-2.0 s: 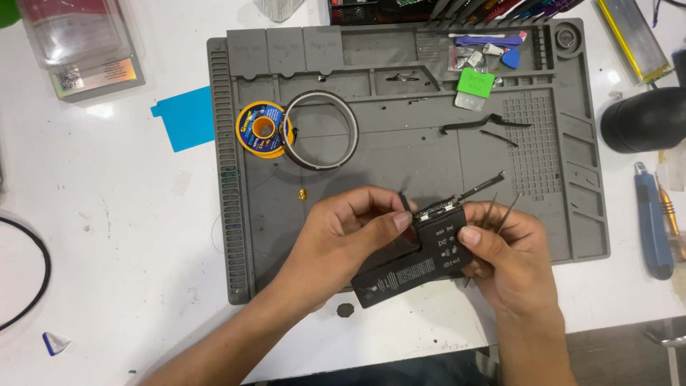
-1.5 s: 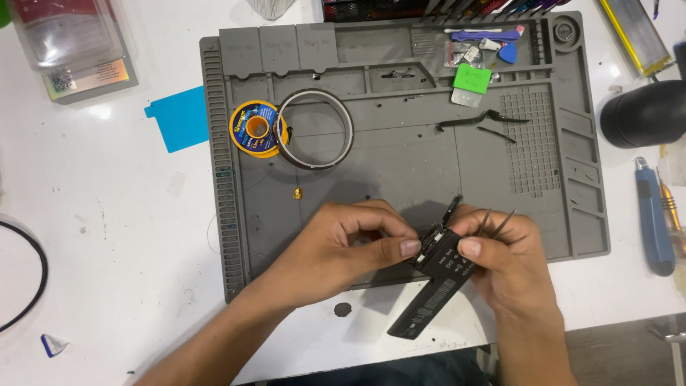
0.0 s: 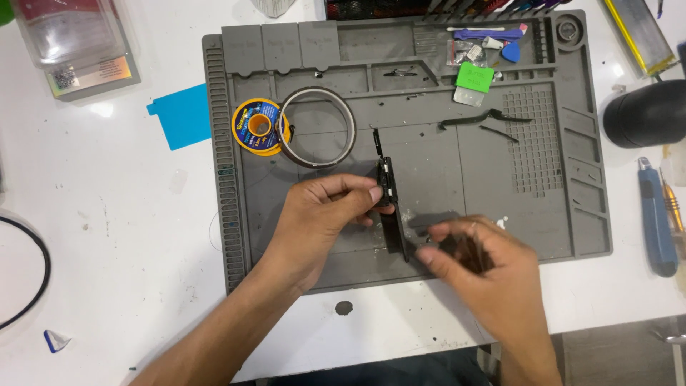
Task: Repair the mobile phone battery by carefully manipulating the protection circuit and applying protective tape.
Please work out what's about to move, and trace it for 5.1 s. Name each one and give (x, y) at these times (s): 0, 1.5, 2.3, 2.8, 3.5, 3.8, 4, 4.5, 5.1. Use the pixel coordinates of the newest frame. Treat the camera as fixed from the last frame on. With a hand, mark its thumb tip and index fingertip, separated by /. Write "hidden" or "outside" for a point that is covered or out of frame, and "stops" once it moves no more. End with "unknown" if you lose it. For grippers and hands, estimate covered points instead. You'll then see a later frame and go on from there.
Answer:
black L-shaped phone battery: (392, 212) (399, 216) (405, 219) (409, 220) (407, 222) (408, 225) stops
metal tweezers: (472, 249) (528, 195) (452, 259) (463, 252) (457, 249) (459, 247) (460, 254) (453, 252) (454, 252)
left hand: (377, 193)/(381, 192) (397, 211)/(397, 209) (402, 217)/(400, 227) (420, 229)/(410, 226) (406, 219)/(398, 226) (406, 218)/(400, 225) (403, 217)/(401, 225) (400, 220)/(399, 220) (395, 220)/(393, 228)
right hand: (424, 256)/(429, 237) (502, 191)/(512, 160) (419, 228)/(422, 219) (424, 223)/(422, 210) (421, 219)/(418, 211) (423, 217)/(419, 209) (420, 225)/(426, 197) (421, 219)/(421, 213) (421, 218)/(421, 212)

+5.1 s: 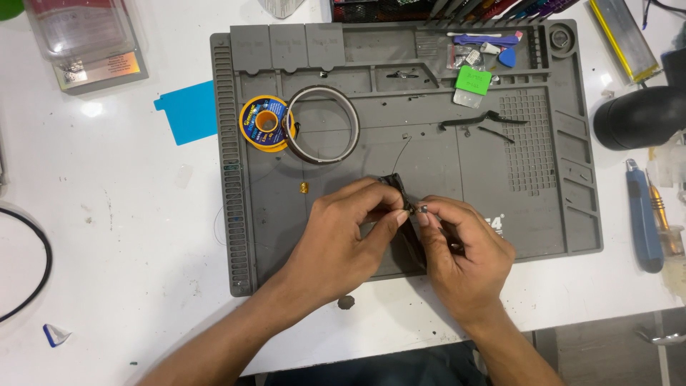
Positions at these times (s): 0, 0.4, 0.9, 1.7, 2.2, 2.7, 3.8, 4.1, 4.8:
metal tweezers: (454, 246) (454, 250) (453, 246) (459, 243) (456, 240) (457, 240) (446, 217) (442, 226) (440, 226)
left hand: (399, 213)/(397, 222) (408, 209)/(406, 216) (409, 200)/(392, 219) (399, 209)/(389, 224) (401, 205)/(396, 220) (408, 200)/(405, 217) (393, 199)/(396, 205) (393, 199)/(389, 213) (392, 191)/(396, 193)
right hand: (423, 213)/(423, 207) (421, 217)/(421, 209) (409, 219)/(411, 211) (424, 215)/(422, 209) (414, 212)/(417, 204) (419, 205)/(422, 205) (415, 198)/(413, 193) (412, 196)/(411, 195) (406, 199)/(409, 195)

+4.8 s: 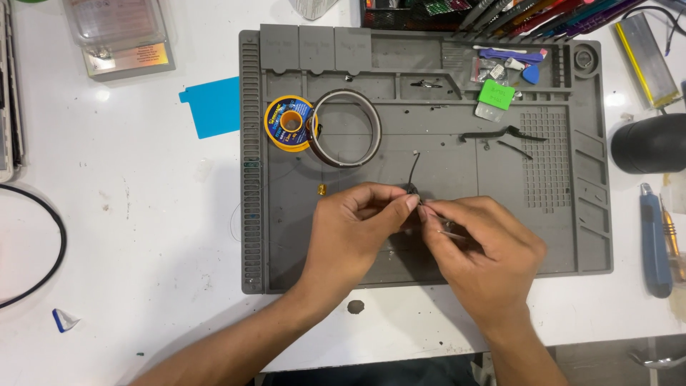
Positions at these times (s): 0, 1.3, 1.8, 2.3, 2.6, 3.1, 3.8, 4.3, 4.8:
black L-shaped phone battery: (416, 223) (424, 227) (424, 223) (423, 215) (420, 215) (425, 212) (434, 210) (429, 211) (421, 217)
metal tweezers: (460, 237) (471, 224) (466, 229) (463, 234) (461, 240) (460, 242) (469, 237) (471, 227) (467, 220)
left hand: (412, 199)/(415, 201) (423, 202)/(405, 207) (411, 201)/(410, 199) (413, 205)/(413, 213) (410, 212)/(411, 219) (414, 218)/(413, 225) (416, 213)/(411, 218) (423, 209)/(423, 214) (414, 203)/(416, 208)
right hand: (426, 208)/(430, 204) (436, 210)/(426, 215) (423, 217)/(427, 208) (434, 211)/(430, 212) (428, 215)/(431, 208) (434, 212)/(430, 216) (437, 210)/(436, 214) (441, 205)/(440, 206) (435, 202)/(430, 204)

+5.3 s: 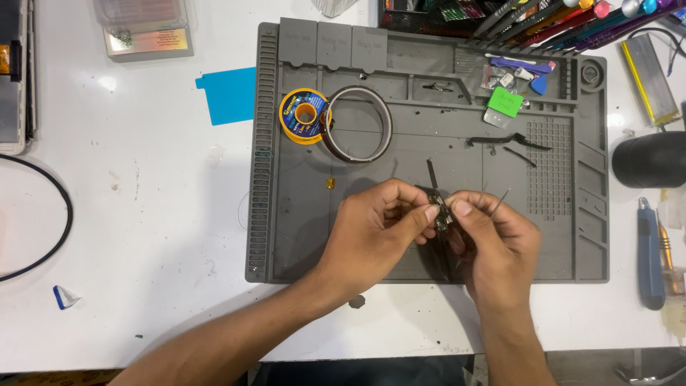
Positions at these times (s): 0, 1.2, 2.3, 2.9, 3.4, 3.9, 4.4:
black L-shaped phone battery: (443, 231) (444, 222) (447, 222) (442, 224) (447, 224) (443, 214) (442, 219)
metal tweezers: (488, 218) (489, 225) (503, 220) (501, 225) (498, 233) (512, 234) (495, 237)
small crumpled black tape piece: hidden hidden (436, 206) (411, 209) stops
left hand: (430, 208)/(432, 213) (436, 218)/(431, 207) (431, 205)/(435, 192) (437, 213)/(445, 167) (446, 218)/(451, 205) (427, 201)/(432, 190) (435, 203)/(439, 192)
right hand: (459, 204)/(449, 205) (455, 207)/(448, 217) (471, 204)/(466, 202) (467, 214)/(455, 211) (465, 213)/(466, 212) (470, 232)/(498, 190) (452, 229)/(462, 220)

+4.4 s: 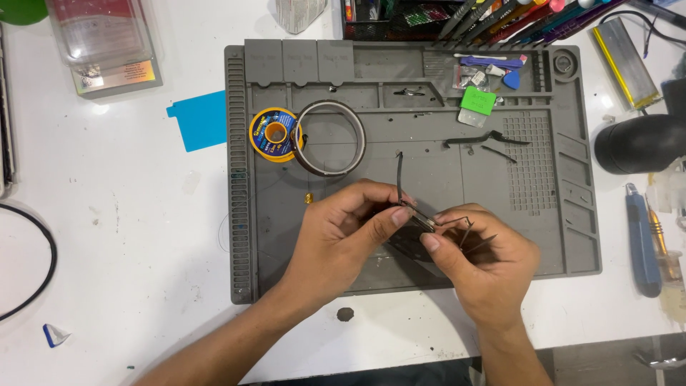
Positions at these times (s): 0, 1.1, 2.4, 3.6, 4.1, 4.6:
black L-shaped phone battery: (415, 228) (414, 235) (418, 209) (415, 223) (407, 248) (412, 250)
metal tweezers: (472, 241) (478, 234) (475, 243) (497, 204) (482, 222) (462, 219)
left hand: (402, 215)/(408, 203) (402, 214)/(411, 196) (415, 225)/(393, 168) (391, 210)/(397, 200) (402, 234)/(412, 224) (404, 233)/(415, 219)
right hand: (429, 236)/(438, 226) (449, 219)/(443, 221) (438, 226)/(440, 218) (494, 214)/(482, 175) (458, 229)/(460, 208) (441, 218)/(439, 205)

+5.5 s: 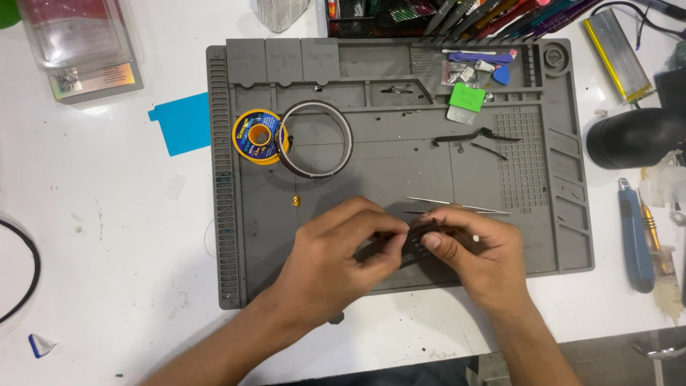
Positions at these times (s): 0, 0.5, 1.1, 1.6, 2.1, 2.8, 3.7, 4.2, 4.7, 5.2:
black L-shaped phone battery: (413, 243) (424, 239) (422, 248) (426, 271) (426, 251) (420, 260) (417, 233) (343, 191) (387, 226) (397, 239)
small crumpled black tape piece: (368, 225) (368, 225) (368, 225) (368, 225) (368, 225) (368, 225) (368, 225) (368, 225) (452, 215) (461, 215)
left hand: (399, 234)/(403, 233) (403, 241)/(412, 238) (415, 247)/(412, 243) (419, 255)/(412, 254) (408, 252)/(407, 248) (405, 255)/(407, 252) (422, 255)/(417, 221) (334, 190)/(341, 175) (382, 228)/(391, 215) (393, 246)/(402, 235)
right hand: (426, 240)/(424, 221) (431, 236)/(424, 224) (433, 240)/(426, 231) (438, 237)/(435, 242) (436, 236)/(431, 231) (443, 241)/(461, 195) (450, 219)/(448, 212) (380, 267)/(392, 243) (453, 224)/(468, 212) (462, 228)/(471, 219)

